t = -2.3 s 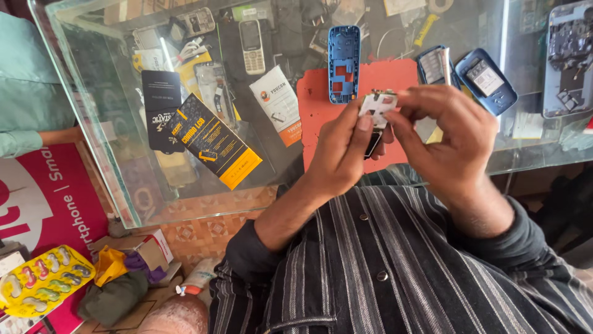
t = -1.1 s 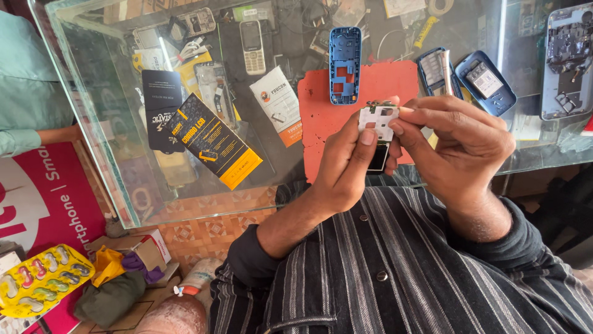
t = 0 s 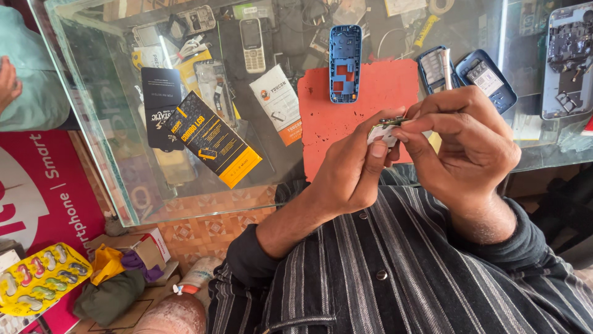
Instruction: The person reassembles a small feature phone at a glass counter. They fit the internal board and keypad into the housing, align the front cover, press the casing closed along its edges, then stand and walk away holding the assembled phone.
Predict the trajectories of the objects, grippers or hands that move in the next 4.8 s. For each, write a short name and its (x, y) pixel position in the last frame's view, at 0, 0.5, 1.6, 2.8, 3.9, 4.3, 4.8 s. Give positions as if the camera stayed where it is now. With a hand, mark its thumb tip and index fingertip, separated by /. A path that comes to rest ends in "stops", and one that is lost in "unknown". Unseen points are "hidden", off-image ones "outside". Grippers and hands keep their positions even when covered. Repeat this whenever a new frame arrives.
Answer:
phone circuit board with screen and white keypad sheet: (386, 136) (387, 149) (418, 210) (436, 222) (448, 240) (450, 245) (454, 253)
left hand: (383, 142)/(395, 115) (381, 153)/(392, 127) (421, 226)/(423, 171) (431, 231)/(449, 182) (443, 246)/(454, 208) (444, 249)/(456, 215) (444, 254)/(459, 224)
right hand: (400, 125)/(411, 119) (397, 139)/(413, 144) (448, 210)/(455, 214) (459, 217)/(467, 220) (469, 240)/(477, 237) (470, 242)/(483, 236) (471, 246)/(491, 248)

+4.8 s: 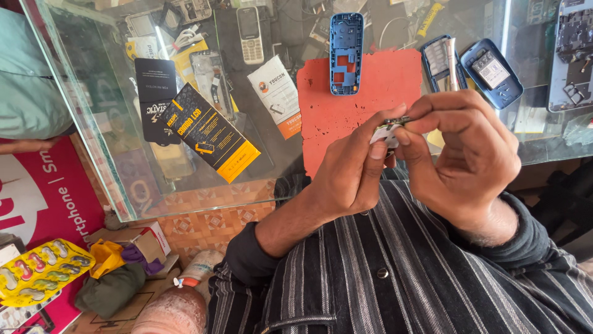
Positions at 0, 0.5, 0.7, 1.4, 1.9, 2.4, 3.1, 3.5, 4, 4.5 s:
phone circuit board with screen and white keypad sheet: (389, 135) (396, 141) (394, 137) (394, 152) (384, 148) (396, 164) (396, 173) (397, 177) (399, 189) (403, 181)
left hand: (383, 141)/(395, 110) (388, 150)/(403, 117) (387, 145)/(400, 111) (386, 157)/(398, 130) (389, 154)/(397, 130) (397, 164)/(404, 142) (400, 172)/(405, 153) (396, 177)/(400, 158) (398, 185)/(402, 167) (399, 184)/(403, 160)
right hand: (402, 123)/(417, 118) (405, 128)/(423, 134) (404, 122)/(424, 127) (408, 136)/(418, 147) (404, 141)/(418, 139) (414, 163)/(430, 158) (415, 171)/(427, 168) (412, 179)/(425, 180) (416, 183)/(426, 194) (416, 183)/(422, 169)

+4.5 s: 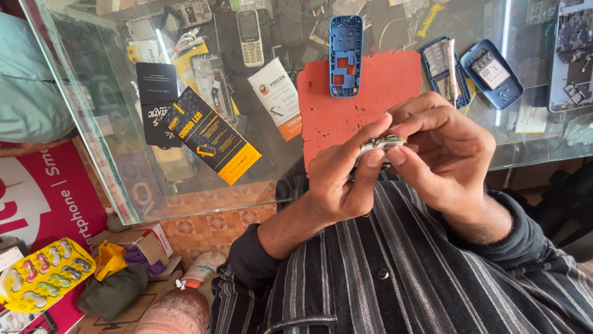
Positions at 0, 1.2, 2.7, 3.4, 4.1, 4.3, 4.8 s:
phone circuit board with screen and white keypad sheet: (381, 145) (362, 145) (403, 142) (380, 162) (375, 165) (372, 165) (352, 156)
blue phone inner housing with square cutouts: (346, 57) (346, 57) (359, 154) (382, 187) (376, 207) (373, 212) (355, 197)
left hand: (377, 148)/(380, 119) (358, 135)/(372, 136) (350, 140)/(333, 111) (358, 159)/(358, 129) (358, 170)/(363, 137) (371, 187)/(362, 142) (353, 170)/(355, 150)
right hand: (396, 147)/(402, 130) (378, 131)/(376, 132) (396, 155)/(415, 135) (374, 169)/(384, 144) (367, 174)/(380, 151) (367, 172)/(379, 149) (371, 183)/(367, 177)

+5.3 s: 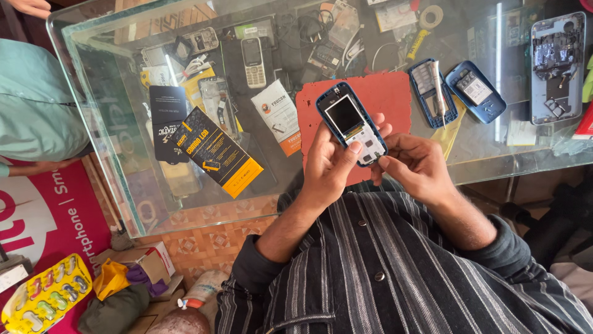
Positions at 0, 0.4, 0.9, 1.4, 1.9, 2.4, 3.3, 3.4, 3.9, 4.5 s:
phone circuit board with screen and white keypad sheet: (352, 125) (343, 133) (342, 131) (387, 165) (376, 159) (382, 165) (380, 155) stops
blue phone inner housing with square cutouts: (351, 124) (342, 131) (341, 131) (382, 163) (374, 158) (381, 160) (379, 149) stops
left hand: (357, 142)/(357, 112) (361, 143)/(349, 119) (360, 139)/(354, 119) (305, 134)/(365, 138) (375, 149)/(385, 148) (379, 154)/(387, 158) (377, 154)/(382, 142) (376, 155)/(382, 141) (376, 157)/(381, 143) (375, 160)/(378, 146)
right hand: (384, 161)/(374, 153) (374, 158)/(371, 148) (372, 156)/(381, 158) (418, 141)/(413, 139) (393, 147)/(391, 146) (392, 155)/(398, 156) (385, 146)/(387, 139) (383, 147)/(386, 141) stops

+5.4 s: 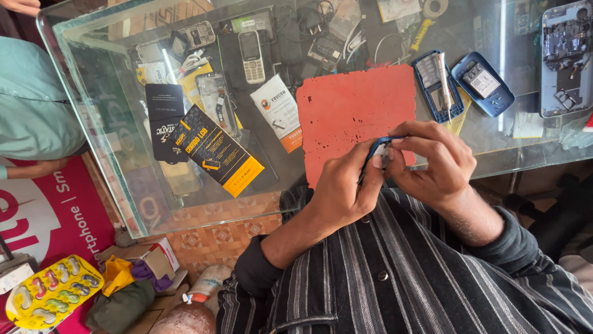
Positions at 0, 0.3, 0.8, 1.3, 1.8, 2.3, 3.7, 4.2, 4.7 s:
phone circuit board with screen and white keypad sheet: (382, 156) (382, 154) (380, 155) (376, 157) (373, 154) (374, 153) (366, 151) (341, 125) (342, 148)
blue phone inner housing with square cutouts: (375, 151) (376, 150) (375, 151) (373, 153) (369, 150) (369, 149) (361, 147) (340, 123) (342, 147)
left hand: (380, 159)/(385, 142) (378, 160)/(379, 141) (375, 162)/(379, 139) (366, 159)/(377, 141) (363, 155)/(375, 141) (369, 155)/(371, 150) (360, 149)/(361, 141) (327, 139)/(334, 110) (333, 154)/(346, 120)
right hand: (391, 139)/(402, 138) (392, 145)/(400, 130) (390, 146)/(388, 134) (385, 143)/(385, 134) (378, 147)/(372, 133) (381, 146)/(373, 137) (378, 144)/(368, 135) (369, 141)/(372, 113) (351, 157)/(349, 114)

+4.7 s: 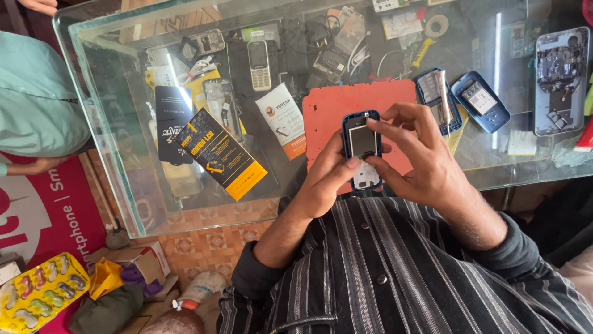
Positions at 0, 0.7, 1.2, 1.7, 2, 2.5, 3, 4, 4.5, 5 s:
phone circuit board with screen and white keypad sheet: (363, 152) (369, 163) (368, 174) (381, 176) (382, 177) (371, 170) (374, 160) (373, 156) (373, 155) (368, 154)
blue phone inner housing with square cutouts: (363, 151) (368, 160) (369, 171) (381, 172) (382, 172) (372, 169) (375, 161) (374, 158) (373, 153) (368, 152)
left hand: (354, 157)/(366, 127) (354, 148)/(378, 140) (354, 159)/(373, 148) (372, 172)/(380, 159) (374, 173)/(382, 157) (357, 148)/(386, 147) (379, 162)/(384, 142) (384, 167)/(372, 112) (382, 167)/(365, 115) (383, 163)/(353, 120)
right hand: (370, 161)/(373, 121) (375, 168)/(388, 136) (382, 179)/(398, 136) (390, 168)/(392, 161) (390, 168)/(392, 163) (413, 148)/(382, 131) (394, 157)/(379, 130) (399, 148)/(401, 131) (396, 154)/(397, 136) (395, 156)/(394, 147)

